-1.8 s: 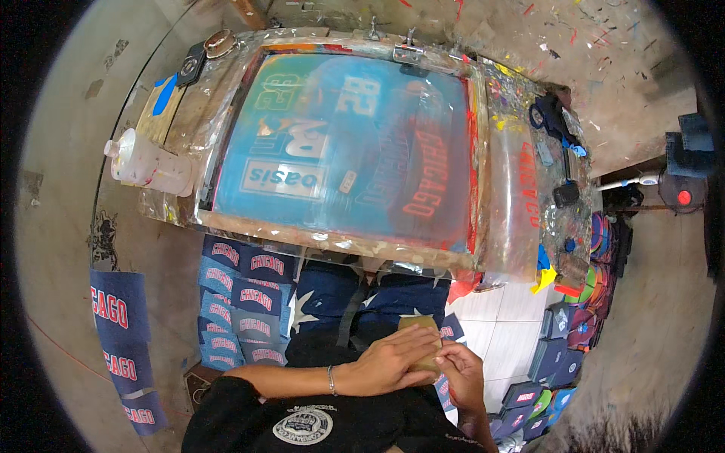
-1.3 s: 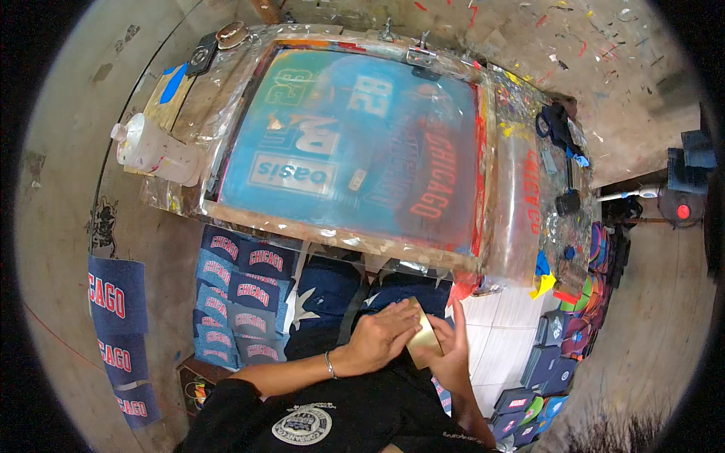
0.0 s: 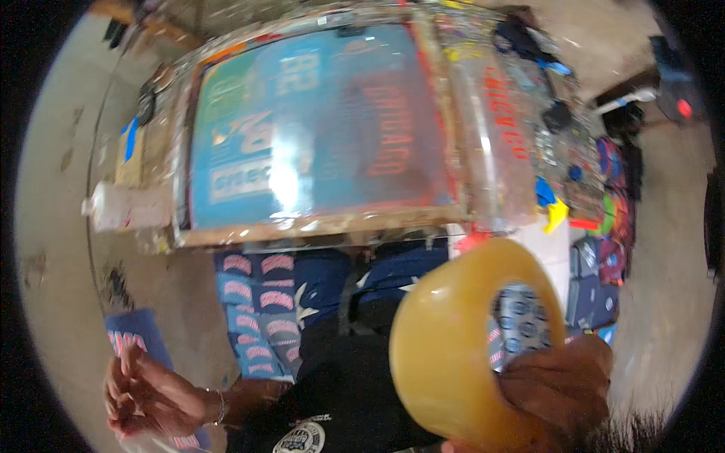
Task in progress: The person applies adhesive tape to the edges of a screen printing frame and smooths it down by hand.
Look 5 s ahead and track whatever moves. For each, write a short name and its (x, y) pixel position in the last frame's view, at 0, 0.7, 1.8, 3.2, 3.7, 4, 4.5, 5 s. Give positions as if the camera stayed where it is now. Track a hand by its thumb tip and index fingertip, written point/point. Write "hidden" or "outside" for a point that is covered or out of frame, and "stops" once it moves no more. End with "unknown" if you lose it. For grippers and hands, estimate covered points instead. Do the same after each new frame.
roll of clear packing tape: (476, 342) (586, 138) (578, 141) stops
strip of clear tape: hidden (225, 401) (276, 420) (326, 211) (323, 213) (325, 211) (329, 211) (320, 213)
left hand: (125, 436)/(129, 431) (123, 351)/(119, 313) (119, 328)/(131, 339) (255, 225)/(269, 219) (254, 219)/(262, 216) (286, 203)/(287, 196) (277, 215)/(276, 209) (269, 236)/(267, 226)
right hand: (448, 434)/(452, 421) (578, 138)/(579, 129) (461, 412)/(461, 402) (396, 200)/(385, 197) (398, 200)/(397, 200) (360, 196)/(364, 190) (385, 187)/(389, 182) (419, 172)/(419, 166)

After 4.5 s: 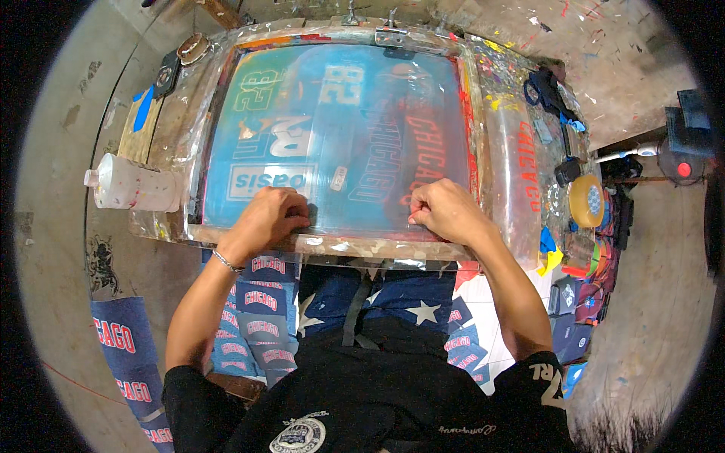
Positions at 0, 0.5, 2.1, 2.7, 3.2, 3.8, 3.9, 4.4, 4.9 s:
roll of clear packing tape: (586, 200) (586, 200) (443, 326) (412, 322) (429, 336) (493, 361) (510, 362) (563, 276) (577, 185)
strip of clear tape: hidden hidden hidden hidden hidden hidden hidden (187, 432) (213, 406)
left hand: (304, 221)/(303, 215) (296, 243)/(295, 232) (445, 348)/(449, 334) (410, 329)/(418, 324) (208, 317)/(199, 316) unknown
right hand: (415, 215)/(420, 211) (455, 209)/(455, 203) (448, 340)/(445, 334) (407, 363)/(427, 299) (432, 359)/(416, 313) (480, 427)/(478, 420) (491, 414)/(495, 414) (569, 305)/(565, 292) (569, 181)/(581, 156)

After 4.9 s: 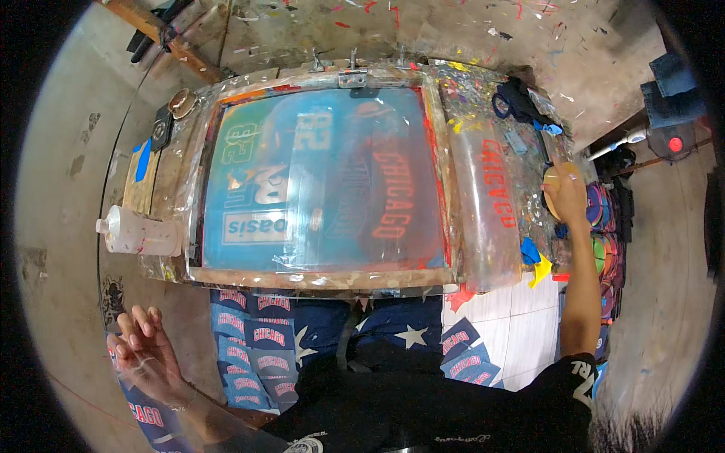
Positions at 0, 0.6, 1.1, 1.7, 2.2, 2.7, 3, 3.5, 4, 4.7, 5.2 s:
strip of clear tape: (210, 417) (214, 419) (322, 183) (339, 134) (342, 134) (340, 136) (339, 136) (341, 136) (341, 134) stops
left hand: (118, 348)/(129, 353) (112, 318)/(124, 330) (199, 189)/(207, 191) (288, 145)/(286, 145) (292, 148)/(288, 149) (291, 148)/(284, 149) (292, 148)/(285, 148) (293, 147)/(286, 148) (294, 146)/(286, 147) (294, 139)/(282, 147) (305, 136)/(302, 135)
right hand: (550, 188)/(559, 160) (468, 359)/(469, 322) (429, 192)/(427, 179) (406, 144)/(408, 147) (406, 145)/(409, 149) (405, 147)/(408, 150) (405, 148)/(407, 150) (404, 150)/(409, 151) (404, 149)/(413, 151) (405, 137)/(422, 140) (384, 145)/(386, 139)

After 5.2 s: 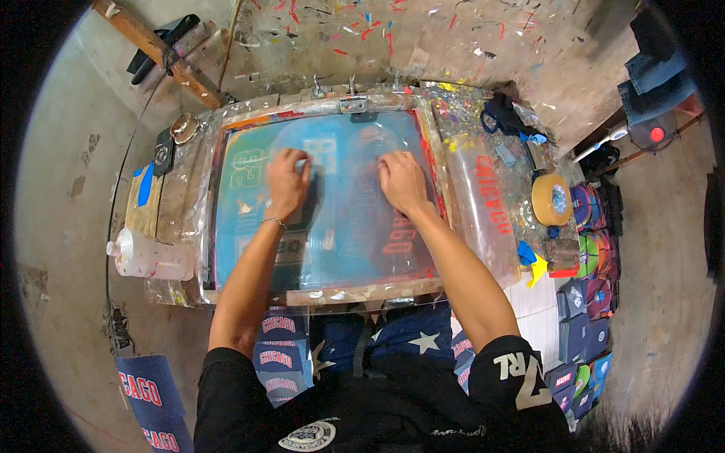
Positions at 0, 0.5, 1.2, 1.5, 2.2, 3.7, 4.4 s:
roll of clear packing tape: (551, 199) (551, 199) (544, 198) (546, 199) (458, 355) (497, 374) (562, 243)
left hand: (308, 162)/(305, 161) (353, 173)/(348, 158) (293, 294)/(295, 282) (326, 321)/(326, 311) (470, 375)/(473, 334) outside (150, 382)/(130, 338)
right hand: (383, 167)/(384, 161) (378, 173)/(381, 151) (531, 177)/(540, 177) (547, 177)/(547, 179) (476, 356)/(474, 352) outside/(487, 450) (569, 241)/(568, 231)

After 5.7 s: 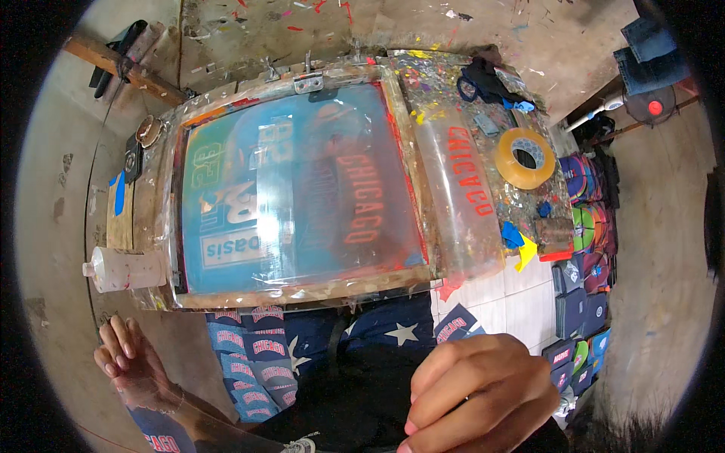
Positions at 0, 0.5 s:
strip of clear tape: (227, 434) (294, 127)
left hand: (109, 360)/(105, 351) (233, 145)/(234, 140)
right hand: outside (358, 116)/(362, 116)

